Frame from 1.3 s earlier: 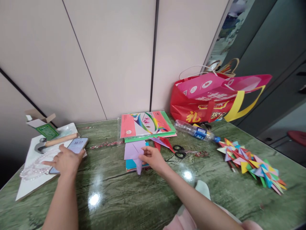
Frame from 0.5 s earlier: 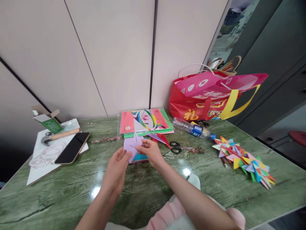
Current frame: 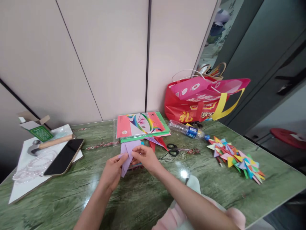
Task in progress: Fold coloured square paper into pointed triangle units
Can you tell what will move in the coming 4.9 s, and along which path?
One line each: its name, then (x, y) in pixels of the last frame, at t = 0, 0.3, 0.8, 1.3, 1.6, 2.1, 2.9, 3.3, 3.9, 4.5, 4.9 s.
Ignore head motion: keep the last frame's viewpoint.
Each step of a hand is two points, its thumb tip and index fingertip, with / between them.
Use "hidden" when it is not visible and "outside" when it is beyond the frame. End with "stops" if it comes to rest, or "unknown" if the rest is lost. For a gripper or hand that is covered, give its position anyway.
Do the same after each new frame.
folded lilac paper unit: (127, 160) (128, 162) (128, 165) (132, 153) (134, 152) (142, 142) (154, 140) (155, 138) (159, 149) (163, 161) (163, 161)
blue square paper sheet: (136, 158) (136, 158) (136, 158) (136, 158) (136, 158) (136, 158) (137, 160) (138, 161) (134, 153) (127, 148) (129, 149)
left hand: (132, 154)/(133, 155) (132, 154)/(136, 155) (133, 160)/(134, 162) (137, 163)/(132, 166) (139, 164)/(135, 167) (135, 160)/(134, 162) (131, 165)/(133, 162) (130, 162)/(132, 165) (123, 153)/(126, 154) (111, 149)/(109, 147) (119, 150)/(115, 145)
right hand: (131, 155)/(133, 152) (133, 156)/(137, 154) (133, 159)/(135, 156) (135, 156)/(137, 153) (135, 156)/(136, 152) (138, 153)/(137, 151) (148, 144)/(151, 137) (149, 144)/(149, 139) (150, 140)/(148, 138) (139, 148)/(142, 139) (139, 149)/(142, 139)

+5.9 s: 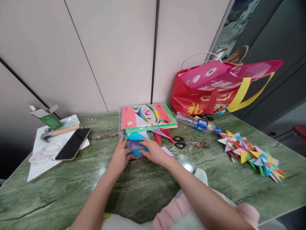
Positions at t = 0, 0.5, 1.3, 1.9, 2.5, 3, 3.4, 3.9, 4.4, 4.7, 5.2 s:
blue square paper sheet: hidden hidden (136, 152) (135, 147) (138, 149) (136, 151) (137, 145) hidden hidden hidden (136, 145)
blue square paper sheet: (136, 153) (136, 151) (136, 146) (136, 144) (136, 144) (136, 146) hidden hidden hidden hidden hidden
lilac square paper sheet: (136, 145) (144, 135) stops
left hand: (132, 155)/(135, 153) (132, 149)/(132, 149) (130, 157)/(126, 151) (130, 149)/(128, 148) (130, 152)/(129, 150) (130, 148)/(130, 150) (131, 148)/(130, 145) (132, 151)/(135, 151) (131, 149)/(134, 150) (130, 149)/(132, 151) (126, 141)/(126, 145)
right hand: (140, 152)/(135, 144) (142, 152)/(137, 151) (142, 148)/(140, 151) (142, 149)/(141, 150) (142, 145)/(142, 145) (144, 149)/(140, 149) (145, 150)/(142, 149) (145, 148)/(142, 147) (145, 147)/(142, 146) (145, 147)/(142, 146) (143, 148)/(142, 146)

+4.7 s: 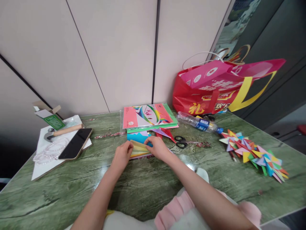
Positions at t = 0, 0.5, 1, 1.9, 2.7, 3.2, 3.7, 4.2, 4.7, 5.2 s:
blue square paper sheet: (138, 137) (137, 138) (137, 136) hidden (136, 137) (137, 137) (137, 137) (138, 133) (136, 139) (134, 142)
blue square paper sheet: hidden (138, 145) (140, 149) (140, 149) (108, 146) (112, 150) (114, 150) (126, 154) (140, 158) (140, 158)
stack of coloured square paper: (140, 150) (136, 153) (136, 153) (136, 153) (136, 153) (135, 149) (134, 148) (137, 139) (135, 150) (130, 154)
left hand: (131, 149)/(134, 150) (128, 140)/(128, 145) (133, 143)/(130, 143) (134, 143)/(130, 141) (98, 147)/(99, 147) (102, 150)/(102, 152) (105, 150)/(106, 153) unknown
right hand: (146, 147)/(144, 146) (144, 148)/(144, 146) (147, 145)/(144, 143) (147, 145)/(144, 144) (148, 151)/(142, 150) (146, 151)/(142, 149) (147, 151)/(143, 148) (148, 145)/(144, 143) (142, 153)/(141, 149) (151, 147)/(141, 142)

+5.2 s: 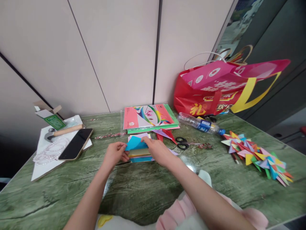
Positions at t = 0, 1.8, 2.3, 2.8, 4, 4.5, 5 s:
blue square paper sheet: (135, 143) (134, 142) (134, 142) (133, 142) (132, 135) stops
lilac square paper sheet: (144, 136) (137, 134) stops
left hand: (128, 145)/(128, 146) (127, 142)/(127, 141) (127, 142)/(127, 141) (126, 144)/(128, 139) (125, 140)/(124, 132) (125, 140)/(125, 132) (123, 139)/(121, 129)

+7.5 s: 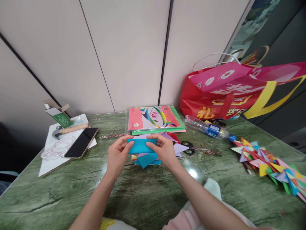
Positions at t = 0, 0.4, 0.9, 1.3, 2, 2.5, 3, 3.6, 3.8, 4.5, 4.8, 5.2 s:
blue square paper sheet: (142, 146) (142, 146) (142, 146) (142, 146) (142, 145) (142, 145) (141, 144) (138, 160) (139, 152) stops
left hand: (134, 142)/(133, 138) (135, 142)/(134, 138) (135, 142)/(134, 138) (134, 142)/(133, 139) (133, 142)/(132, 139) (133, 142)/(132, 139) (132, 141)/(131, 138) (141, 149)/(141, 152) (138, 145)/(138, 147) (139, 145)/(138, 146) (138, 145)/(138, 146) (139, 145)/(139, 143)
right hand: (147, 144)/(147, 139) (147, 144)/(147, 139) (147, 143)/(148, 137) (147, 143)/(148, 137) (147, 142)/(148, 137) (147, 142)/(148, 138) (150, 139)/(150, 140) (144, 148)/(144, 149) (143, 147)/(144, 140) (144, 146)/(145, 143) stops

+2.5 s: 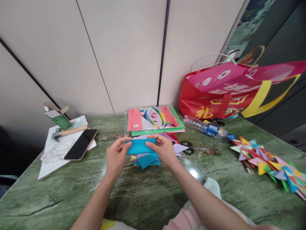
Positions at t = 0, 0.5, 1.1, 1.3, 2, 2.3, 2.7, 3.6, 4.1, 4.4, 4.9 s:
blue square paper sheet: (141, 146) (140, 145) (138, 161) (139, 153) (140, 152) (140, 152) (140, 154) (138, 157) (139, 158) (137, 157) (138, 155)
left hand: (133, 143)/(132, 140) (131, 142)/(130, 139) (141, 150)/(141, 153) (138, 146)/(138, 148) (138, 146)/(138, 146) (138, 146)/(138, 147) (138, 145)/(139, 143) (136, 144)/(136, 146) (135, 144)/(136, 146) (133, 143)/(133, 144) (131, 142)/(131, 143)
right hand: (146, 143)/(147, 139) (149, 139)/(149, 141) (143, 149)/(143, 149) (142, 148)/(143, 141) (143, 147)/(145, 144) (143, 146)/(144, 143) (142, 148)/(144, 144) (141, 148)/(143, 147) (143, 144)/(148, 148) (140, 147)/(143, 149) (139, 147)/(141, 150)

